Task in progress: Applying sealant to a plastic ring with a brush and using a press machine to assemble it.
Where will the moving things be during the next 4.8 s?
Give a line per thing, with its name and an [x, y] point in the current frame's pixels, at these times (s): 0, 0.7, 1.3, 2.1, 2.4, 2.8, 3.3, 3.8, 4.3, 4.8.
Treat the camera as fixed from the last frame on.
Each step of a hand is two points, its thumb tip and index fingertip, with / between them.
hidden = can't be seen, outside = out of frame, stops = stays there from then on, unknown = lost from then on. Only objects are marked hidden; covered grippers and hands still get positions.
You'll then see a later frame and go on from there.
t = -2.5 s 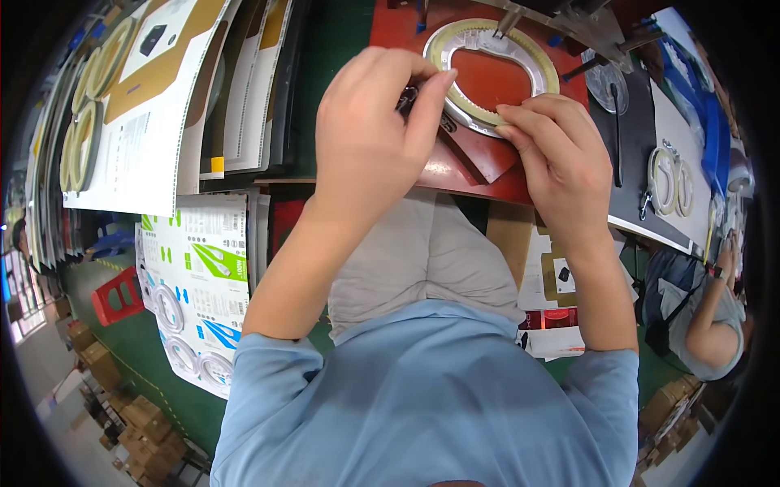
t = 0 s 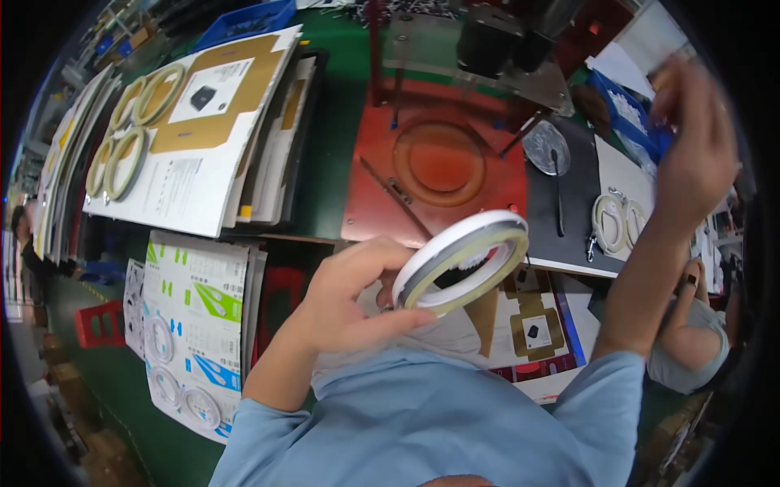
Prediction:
yellowish toothed ring: [464, 272] [638, 253] [652, 244] hidden hidden hidden hidden hidden hidden hidden
white ring-shaped housing: [458, 257] [637, 254] [651, 245] hidden hidden hidden hidden hidden hidden hidden
white ring-shaped housing: [160, 337] hidden hidden [158, 340] [160, 341] [253, 304] [424, 173] [435, 164] stops
yellowish toothed ring: [124, 162] [124, 162] [124, 162] [124, 162] [124, 162] [124, 162] [124, 162] [124, 162] [133, 164] [259, 259]
left hand: [421, 320]/[419, 269] [497, 286]/[502, 282] [444, 307]/[442, 308] [176, 338]/[163, 332] [170, 347]/[157, 336] [204, 318]/[207, 289] [423, 225]/[439, 207] [286, 134]/[291, 108] [121, 155]/[119, 150] [198, 226]/[191, 198]

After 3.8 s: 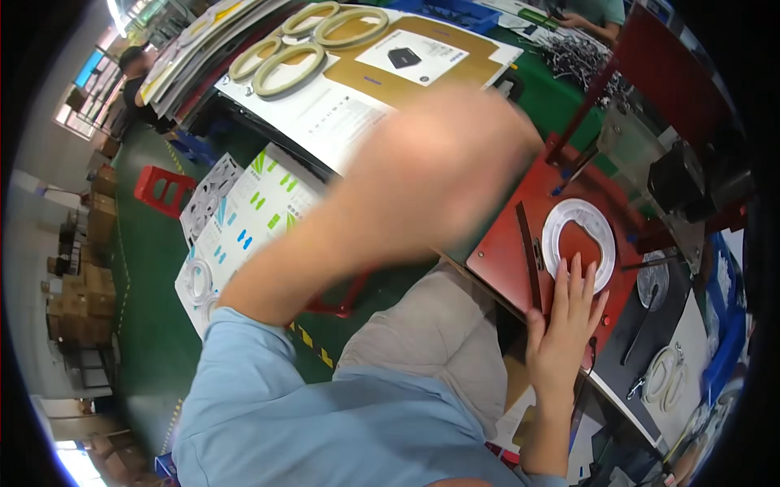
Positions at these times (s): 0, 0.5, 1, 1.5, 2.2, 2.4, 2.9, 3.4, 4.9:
yellowish toothed ring: [289, 69] [292, 70] [403, 238] [494, 317] [505, 308] [529, 331] [546, 397] [511, 367] [510, 347]
black brush: [640, 325] [640, 325] [640, 325] [640, 325] [640, 325] [640, 325] [640, 325] [640, 325] [664, 331]
left hand: [494, 145]/[513, 125] [284, 55]/[283, 51] [360, 170]/[376, 141] [434, 308]/[460, 278] [447, 287]/[469, 266] [460, 336]/[481, 298] [495, 367]/[513, 336] [492, 341]/[513, 319] [489, 311]/[506, 289]
right hand: [538, 308]/[565, 266] [485, 361]/[489, 346] [474, 339]/[489, 283] [527, 325]/[536, 280] [581, 326]/[546, 313] [603, 354]/[568, 339] [606, 472]/[599, 407] [647, 328]/[654, 332] [659, 336]/[662, 329]

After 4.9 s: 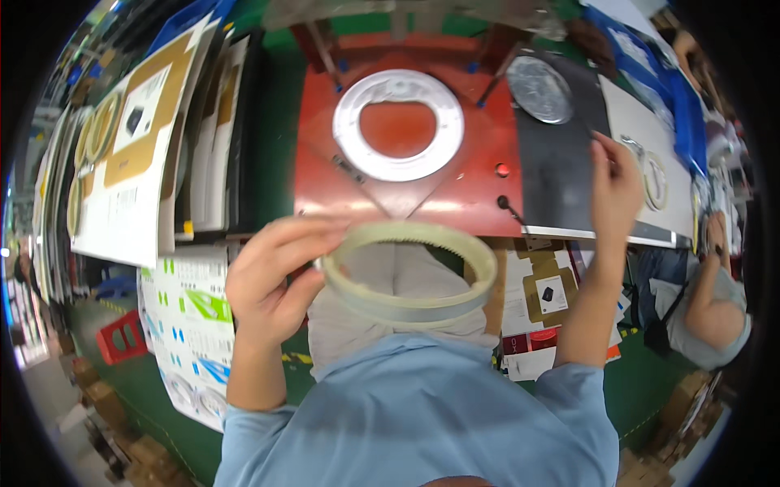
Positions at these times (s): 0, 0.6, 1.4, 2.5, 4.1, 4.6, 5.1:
yellowish toothed ring: [409, 273] [410, 305] [415, 321] [389, 205] [402, 99] stops
black brush: [596, 138] [438, 240] [505, 319] [562, 134] [560, 142] stops
left hand: [334, 268]/[331, 236] [330, 281]/[330, 247] [368, 322]/[385, 309] [321, 223]/[321, 188] [430, 142]/[411, 101] [440, 137]/[422, 100] [437, 134]/[422, 102]
right hand: [595, 145]/[594, 136] [516, 257]/[502, 231] [550, 331]/[542, 301] [573, 149]/[576, 143] unknown

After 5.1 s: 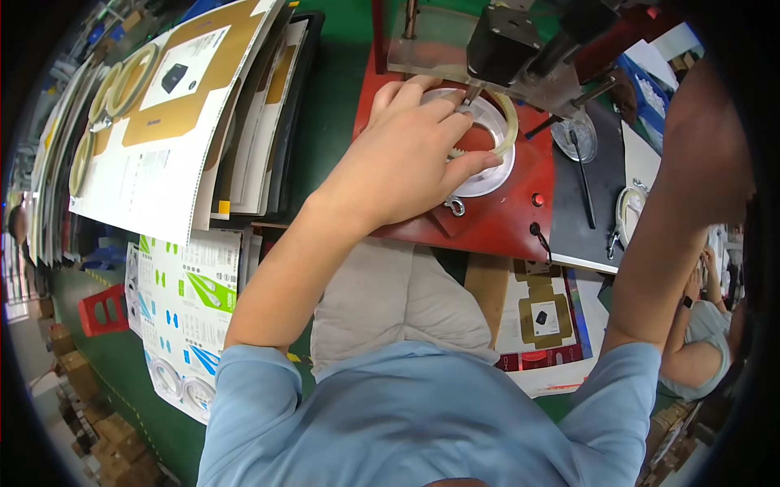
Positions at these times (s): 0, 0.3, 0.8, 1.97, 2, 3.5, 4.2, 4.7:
yellowish toothed ring: [463, 118] [468, 121] [468, 121] [463, 124] [464, 125] [462, 122] [466, 137] [465, 142]
left hand: [495, 163]/[485, 128] [414, 170]/[419, 140] [353, 167]/[345, 138] [456, 181]/[460, 169] [458, 181]/[462, 170] [412, 202]/[432, 184] [406, 206]/[425, 176] [433, 137]/[424, 112]
right hand: [703, 139]/[706, 126] [619, 198]/[639, 167] [508, 245]/[538, 201] [496, 171]/[491, 149] [496, 171]/[491, 149] [485, 175]/[479, 155] [472, 190]/[464, 170] [466, 191]/[458, 173]

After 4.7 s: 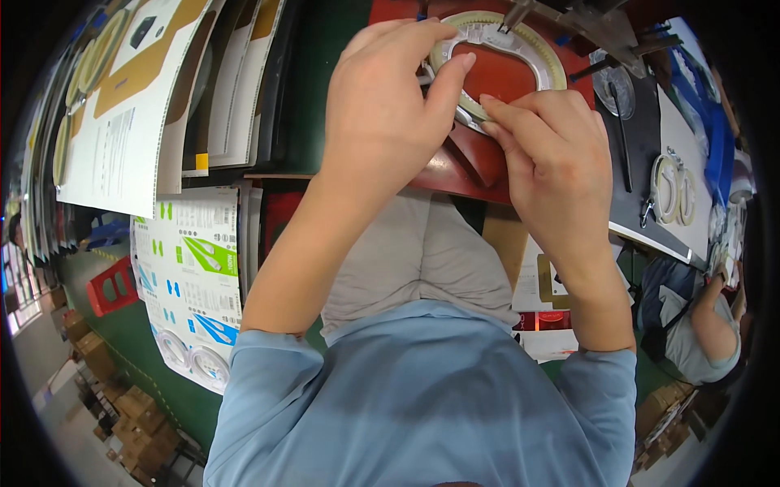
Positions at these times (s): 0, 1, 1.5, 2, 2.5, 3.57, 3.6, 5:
white ring-shaped housing: [494, 75] [493, 80] [501, 74] [477, 76] [565, 166] [689, 213] [700, 225] hidden
yellowish toothed ring: [497, 71] [494, 78] [501, 71] [476, 73] [567, 165] [689, 212] [699, 224] hidden
white ring-shaped housing: [210, 365] [210, 365] [210, 365] [210, 365] hidden hidden hidden [308, 249]
left hand: [460, 63]/[448, 34] [449, 43]/[454, 37] [456, 45]/[434, 19] [444, 55]/[416, 46] [475, 162]/[471, 129] [407, 260]/[405, 256] [394, 261]/[391, 260] [296, 316]/[288, 265]
right hand: [500, 128]/[492, 106] [505, 64]/[524, 28] unknown

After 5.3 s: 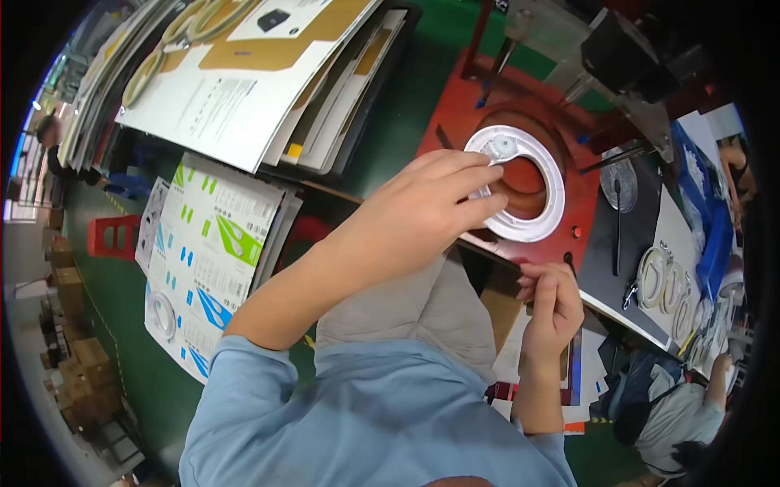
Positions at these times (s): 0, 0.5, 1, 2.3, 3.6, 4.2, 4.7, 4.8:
black brush: [618, 228] [618, 228] [618, 228] [618, 228] [616, 216] [627, 185] [626, 191] [623, 198]
white ring-shaped housing: [512, 183] [523, 157] stops
yellowish toothed ring: [223, 15] [223, 15] [229, 12] [465, 286] [477, 302] [464, 298] [469, 303] [473, 308]
left hand: [469, 225]/[499, 198] [472, 193]/[505, 163] [207, 15]/[185, 20] [402, 292]/[414, 237] [428, 284]/[450, 260] [416, 278]/[438, 259] [424, 280]/[446, 258] [424, 280]/[448, 258]
right hand: [546, 273]/[527, 270] [514, 219]/[524, 177] [433, 305]/[433, 284] [488, 297]/[490, 280] [614, 230]/[620, 233] [625, 188]/[628, 189] [626, 205]/[628, 204] [627, 211]/[629, 208]

